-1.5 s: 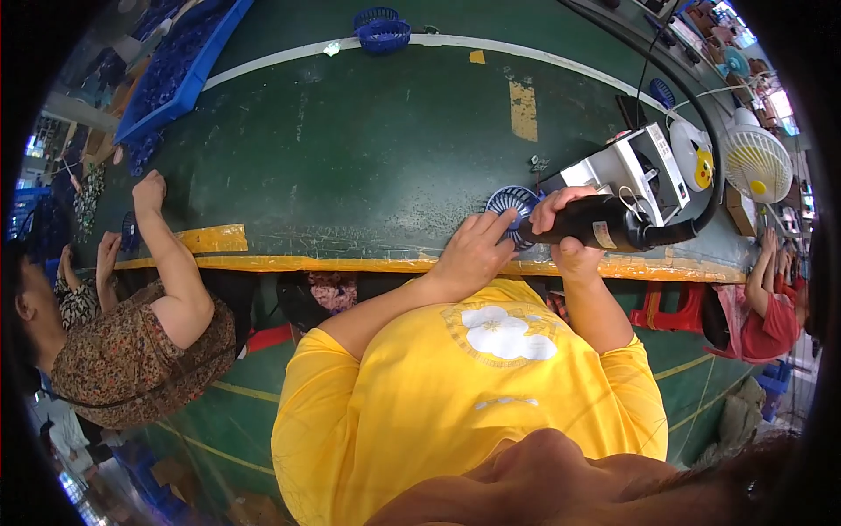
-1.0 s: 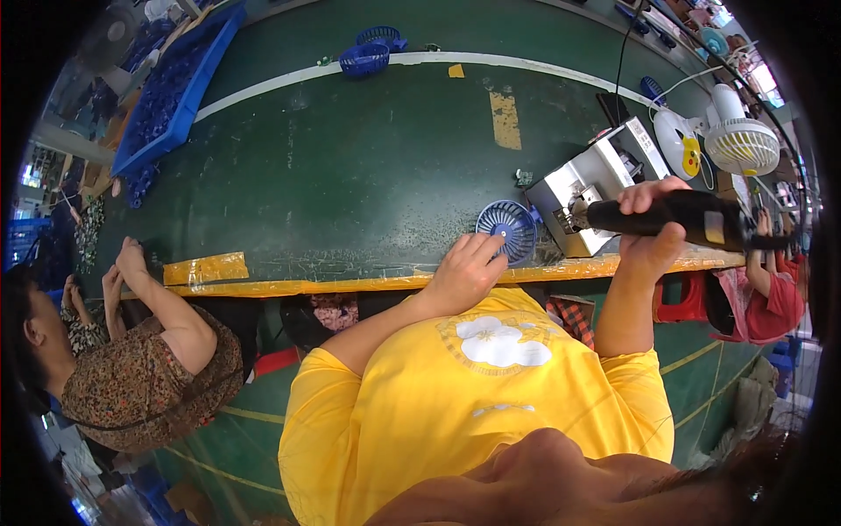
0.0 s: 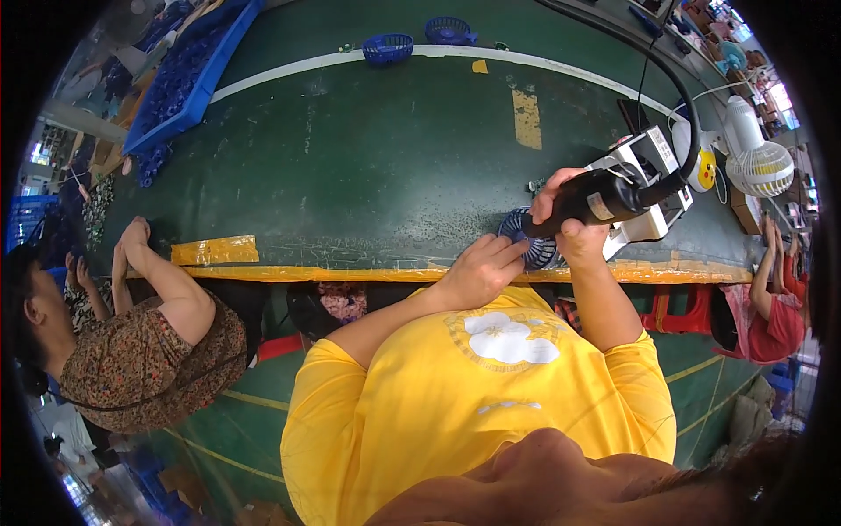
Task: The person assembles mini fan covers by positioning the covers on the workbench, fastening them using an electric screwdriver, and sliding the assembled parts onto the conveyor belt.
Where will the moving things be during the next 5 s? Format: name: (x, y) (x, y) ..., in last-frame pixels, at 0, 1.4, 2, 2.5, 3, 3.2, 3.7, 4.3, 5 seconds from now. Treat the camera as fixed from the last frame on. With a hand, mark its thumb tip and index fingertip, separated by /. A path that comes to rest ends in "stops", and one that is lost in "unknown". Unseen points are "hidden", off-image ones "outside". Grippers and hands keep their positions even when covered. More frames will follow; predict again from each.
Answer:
black electric screwdriver: (585, 204) (589, 176) (613, 187) (709, 222) (651, 203) (618, 217) (595, 211) (674, 205) (606, 209)
blue mini fan cover: (528, 239) (387, 29) stops
blue mini fan cover: hidden (290, 108) (328, 116) (529, 181) (535, 208) (524, 215) (514, 226) (520, 216) (494, 234)
left hand: (503, 269)/(501, 264) (485, 121)/(485, 110) (411, 182)/(411, 166) (515, 248)/(514, 235) (528, 266)/(521, 257) (525, 269)/(516, 262) (520, 275)/(513, 267) (508, 272)/(514, 264) (499, 285)/(505, 276)
right hand: (566, 240)/(556, 186) (554, 203)/(568, 152) (579, 202)/(592, 161) (718, 249)/(704, 189) (671, 225)/(642, 178) (615, 246)/(607, 191) (576, 239)/(576, 192) (688, 226)/(674, 178) (612, 236)/(598, 184)

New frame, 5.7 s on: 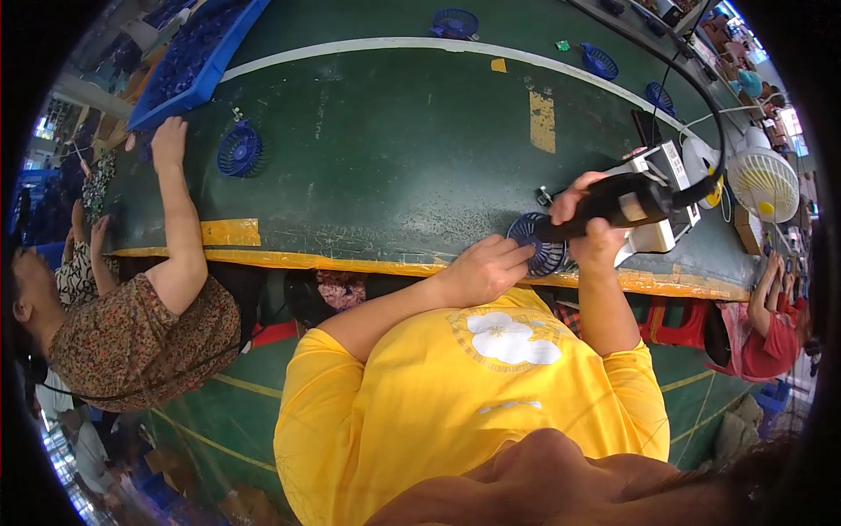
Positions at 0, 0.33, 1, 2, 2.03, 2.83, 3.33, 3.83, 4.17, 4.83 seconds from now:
black electric screwdriver: (607, 208) (653, 230) (710, 233) (635, 220) (648, 220) (636, 223) (615, 206) (617, 178) (584, 189) (712, 262)
blue mini fan cover: (537, 245) (424, 70) (550, 44) stops
blue mini fan cover: (239, 151) (239, 151) (507, 192) (556, 213) (556, 213) (559, 240) (557, 240) outside stops
blue mini fan cover: hidden hidden hidden hidden hidden hidden hidden (255, 74) (255, 74) (501, 148)
left hand: (510, 284)/(515, 277) (487, 235)/(488, 229) (503, 241)/(498, 232) (537, 274)/(533, 263) (536, 274)/(532, 264) (526, 286)/(526, 278) (520, 284)/(521, 278) (458, 136)/(457, 119) (448, 124)/(438, 102) (397, 206)/(390, 186)
right hand: (597, 236)/(587, 188) (661, 255)/(645, 197) (719, 258)/(708, 210) (630, 257)/(619, 198) (645, 256)/(632, 195) (626, 258)/(622, 196) (599, 237)/(590, 185) (616, 200)/(596, 148) (551, 220)/(558, 161) (723, 303)/(706, 227)

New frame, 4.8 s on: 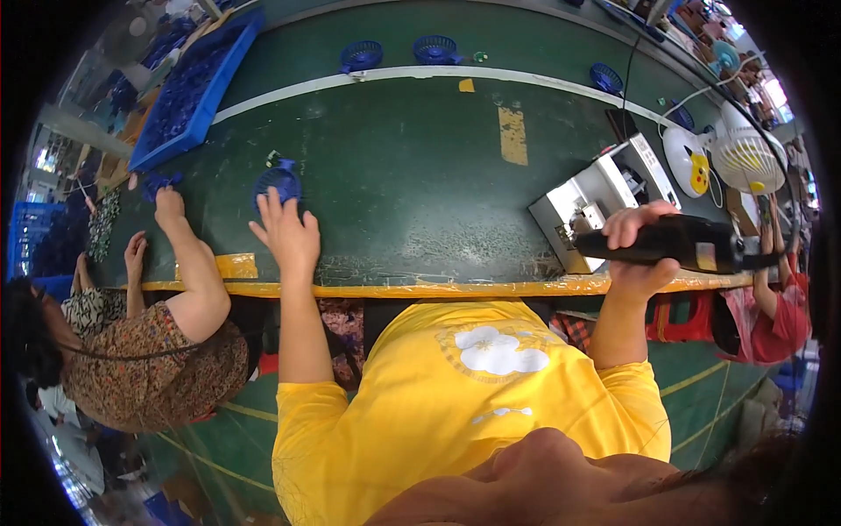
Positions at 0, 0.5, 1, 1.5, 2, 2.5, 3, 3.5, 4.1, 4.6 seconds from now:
black electric screwdriver: (660, 243) (617, 221) (538, 229) (594, 224) (632, 215) (590, 214) (494, 210) (530, 208) (506, 201) (502, 150)
blue mini fan cover: (277, 191) (466, 243) (454, 236) (459, 238) (471, 241) (469, 249) (464, 253) (438, 248) (433, 36) (433, 36)
left hand: (361, 235)/(354, 217) (486, 278)/(478, 267) (485, 286)/(478, 275) (485, 288)/(477, 278) (485, 292)/(480, 281) (481, 298)/(478, 289) (473, 300)/(471, 293) (425, 288)/(417, 282) (478, 267)/(499, 212) (512, 226)/(517, 209)
right hand: (677, 283)/(651, 208) (640, 252)/(609, 197) (528, 272)/(521, 214) (609, 264)/(583, 198) (664, 247)/(638, 189) (618, 248)/(589, 189) (475, 251)/(475, 201) (568, 212)/(536, 170) (499, 212)/(501, 172) (536, 215)/(546, 170)

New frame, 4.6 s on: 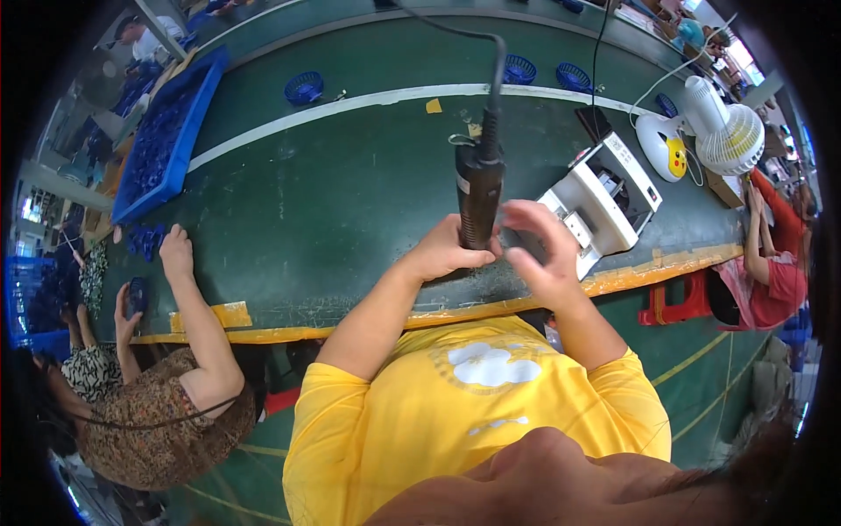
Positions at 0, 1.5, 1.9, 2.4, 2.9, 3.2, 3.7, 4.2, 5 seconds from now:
black electric screwdriver: (478, 195) (430, 166) (430, 167) (429, 170) (425, 170) (401, 180) (377, 204) (402, 203) (468, 317)
blue mini fan cover: hidden hidden hidden hidden hidden (180, 288) (180, 288) (180, 288) (197, 279)
left hand: (496, 267)/(499, 249) (463, 224)/(467, 211) (464, 225)/(466, 212) (464, 226)/(467, 214) (457, 225)/(462, 213) (444, 235)/(451, 221) (419, 265)/(426, 245) (413, 270)/(419, 249) (281, 296)/(272, 282)
right hand: (517, 259)/(523, 215) (600, 146)/(614, 127) (604, 143)/(622, 128) (603, 142)/(626, 130) (630, 152)/(645, 150) (663, 169)/(663, 167) (708, 242)/(701, 199) (398, 248)/(406, 217) (444, 350)/(433, 297)

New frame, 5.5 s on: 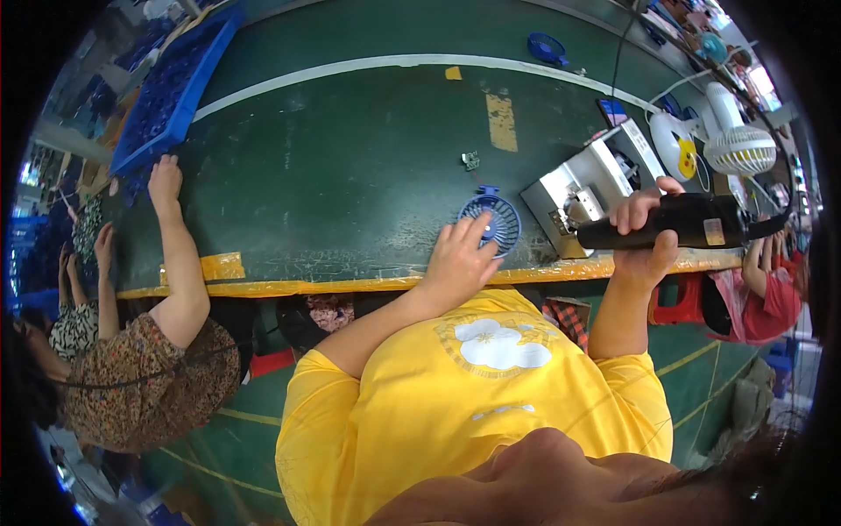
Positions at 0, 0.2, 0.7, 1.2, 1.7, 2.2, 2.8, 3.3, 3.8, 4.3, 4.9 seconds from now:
black electric screwdriver: (664, 224) (671, 220) (615, 223) (582, 226) (651, 215) (636, 207) (558, 194) (607, 183) (472, 165) (478, 166) (446, 161)
blue mini fan cover: (489, 226) (522, 229) (506, 232) (492, 231) (506, 225) (515, 232) (505, 227) (439, 160) (295, 93) stops
left hand: (499, 271)/(492, 259) (524, 277)/(518, 267) (511, 279)/(503, 269) (500, 279)/(491, 270) (502, 279)/(500, 270) (504, 276)/(511, 266) (485, 259)/(489, 247) (452, 227)/(456, 217) (507, 245)/(509, 235) (579, 257)/(579, 245) (620, 222)/(614, 216)
right hand: (670, 249)/(660, 185) (676, 233)/(675, 183) (603, 240)/(594, 190) (533, 245)/(543, 204) (646, 225)/(635, 173) (644, 216)/(630, 170) (510, 213)/(515, 175) (613, 182)/(601, 155) (506, 169)/(516, 150) (557, 182)/(575, 154) (605, 198)/(614, 176)

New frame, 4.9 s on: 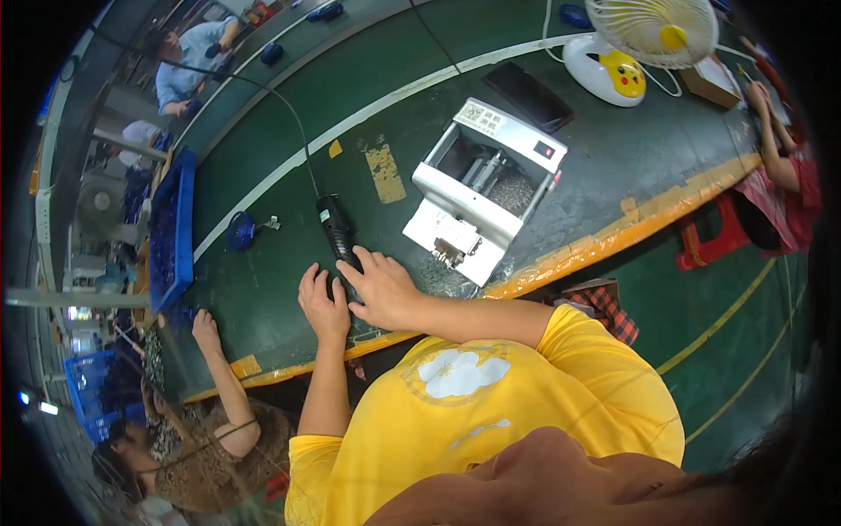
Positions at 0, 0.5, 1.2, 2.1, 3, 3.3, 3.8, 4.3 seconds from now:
black electric screwdriver: (342, 247) (342, 247) (331, 263) (347, 245) stops
left hand: (372, 310)/(373, 302) (287, 302)/(291, 299) (228, 273)/(240, 271) (244, 257)/(254, 255) stops
right hand: (367, 284)/(381, 244) (302, 322)/(305, 289) (256, 338)/(260, 314) (244, 270)/(248, 274) stops

